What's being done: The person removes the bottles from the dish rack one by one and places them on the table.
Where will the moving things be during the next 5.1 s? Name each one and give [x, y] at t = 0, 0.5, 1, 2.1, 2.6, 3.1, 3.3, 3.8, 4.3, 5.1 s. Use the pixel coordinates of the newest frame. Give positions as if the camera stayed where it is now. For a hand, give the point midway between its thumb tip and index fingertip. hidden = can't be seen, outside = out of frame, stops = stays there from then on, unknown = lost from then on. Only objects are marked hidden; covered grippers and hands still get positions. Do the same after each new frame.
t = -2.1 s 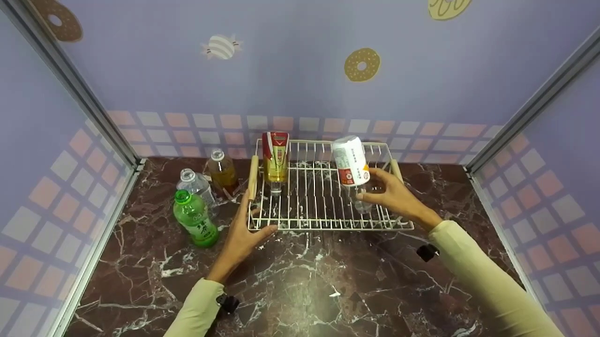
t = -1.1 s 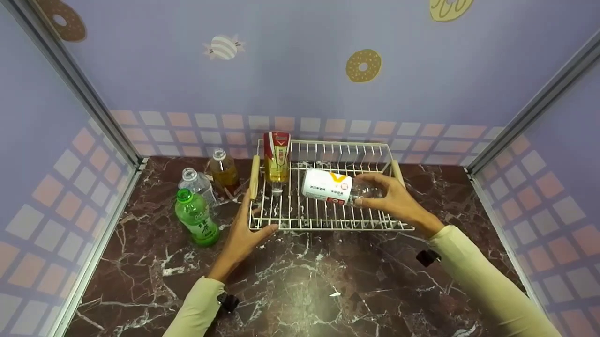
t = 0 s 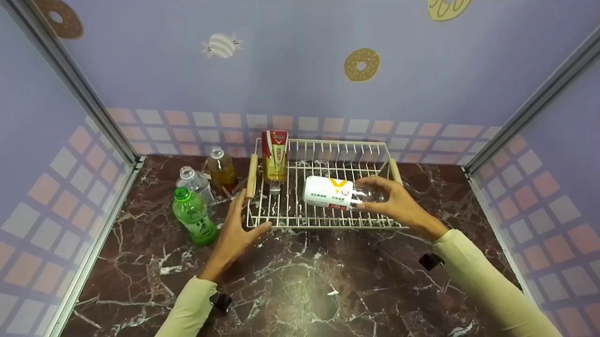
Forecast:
clear bottle with white label: [337, 192] [336, 197] [334, 202] [332, 218] [332, 226] [332, 230] [332, 232] [332, 239] [332, 247] [332, 254]
left hand: [254, 202] [258, 200] [276, 204] [304, 216] [316, 226] [315, 231] [312, 231] [323, 238] [326, 246] [327, 256]
right hand: [354, 192] [353, 196] [352, 201] [352, 215] [351, 222] [350, 226] [351, 228] [346, 234] [343, 242] [345, 240]

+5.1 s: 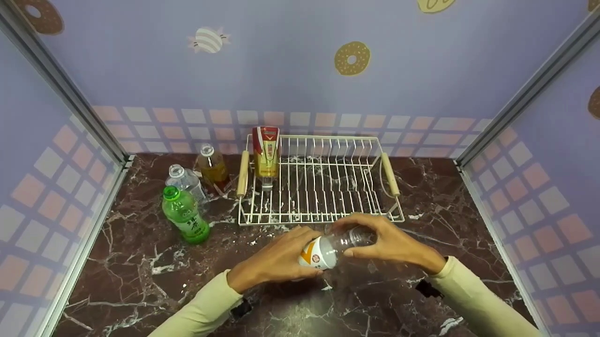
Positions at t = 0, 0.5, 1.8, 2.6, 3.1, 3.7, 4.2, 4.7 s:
left hand: [319, 252] [316, 246] [322, 240] [320, 240] [314, 241] [274, 238] [250, 235] [239, 227]
right hand: [337, 236] [347, 220] [351, 218] [350, 218] [350, 218] [352, 216] stops

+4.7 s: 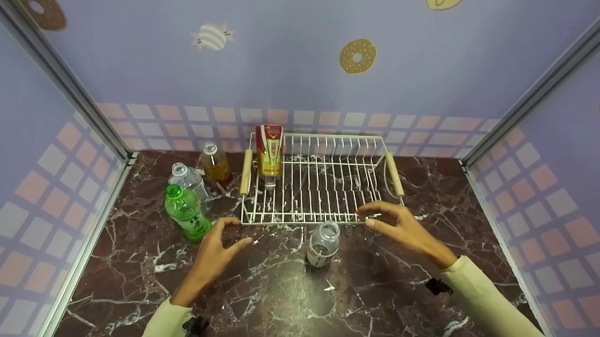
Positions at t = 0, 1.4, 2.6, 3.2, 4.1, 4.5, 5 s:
left hand: [242, 226] [255, 196] stops
right hand: [360, 214] [362, 213] [359, 207] [348, 190] [330, 167] [321, 162] [312, 160]

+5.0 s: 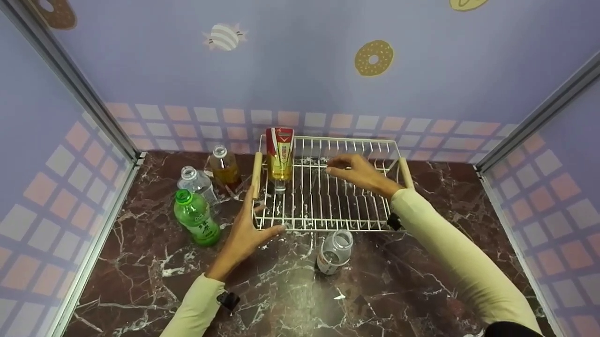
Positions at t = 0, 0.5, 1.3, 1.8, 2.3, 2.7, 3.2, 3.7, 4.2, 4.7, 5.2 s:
bottle with red and yellow label: [279, 157] [279, 157] [279, 157] [279, 157] [281, 156] [281, 156] [299, 158] [317, 163] [334, 171] [347, 174] [348, 174]
right hand: [323, 165] [312, 167] [291, 161] [279, 162] [274, 162] [276, 160] [296, 159] [316, 166] [334, 174] [348, 178] [356, 178]

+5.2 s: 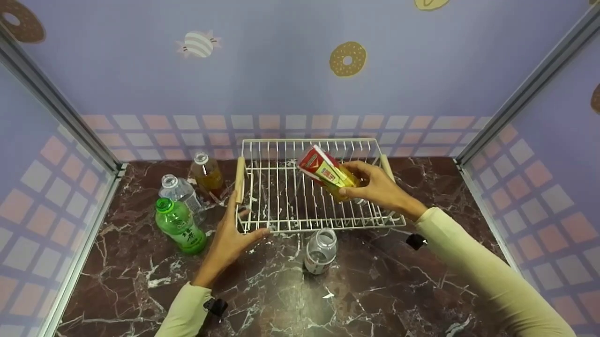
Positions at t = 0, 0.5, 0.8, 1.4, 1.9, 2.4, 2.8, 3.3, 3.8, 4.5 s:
bottle with red and yellow label: [329, 173] [327, 182] [327, 185] [326, 188] [318, 200] [304, 229] [302, 244] [299, 254] [292, 252] [275, 250]
left hand: [248, 206] [248, 206] [249, 206] [247, 203] [265, 210] [282, 226] [290, 241] [295, 253] [285, 253] [274, 251]
right hand: [338, 177] [336, 180] [338, 181] [339, 182] [331, 193] [319, 216] [310, 234] [301, 249] [305, 238] [325, 216]

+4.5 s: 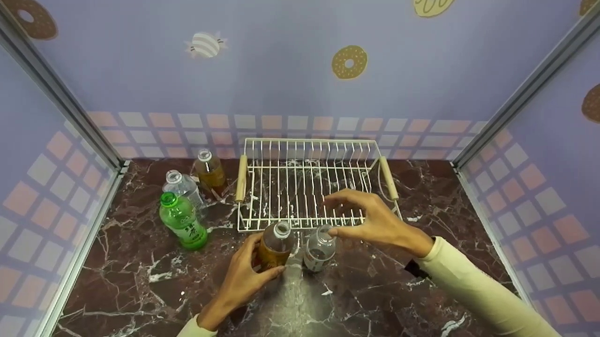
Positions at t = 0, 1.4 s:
right hand: [324, 213] [346, 215]

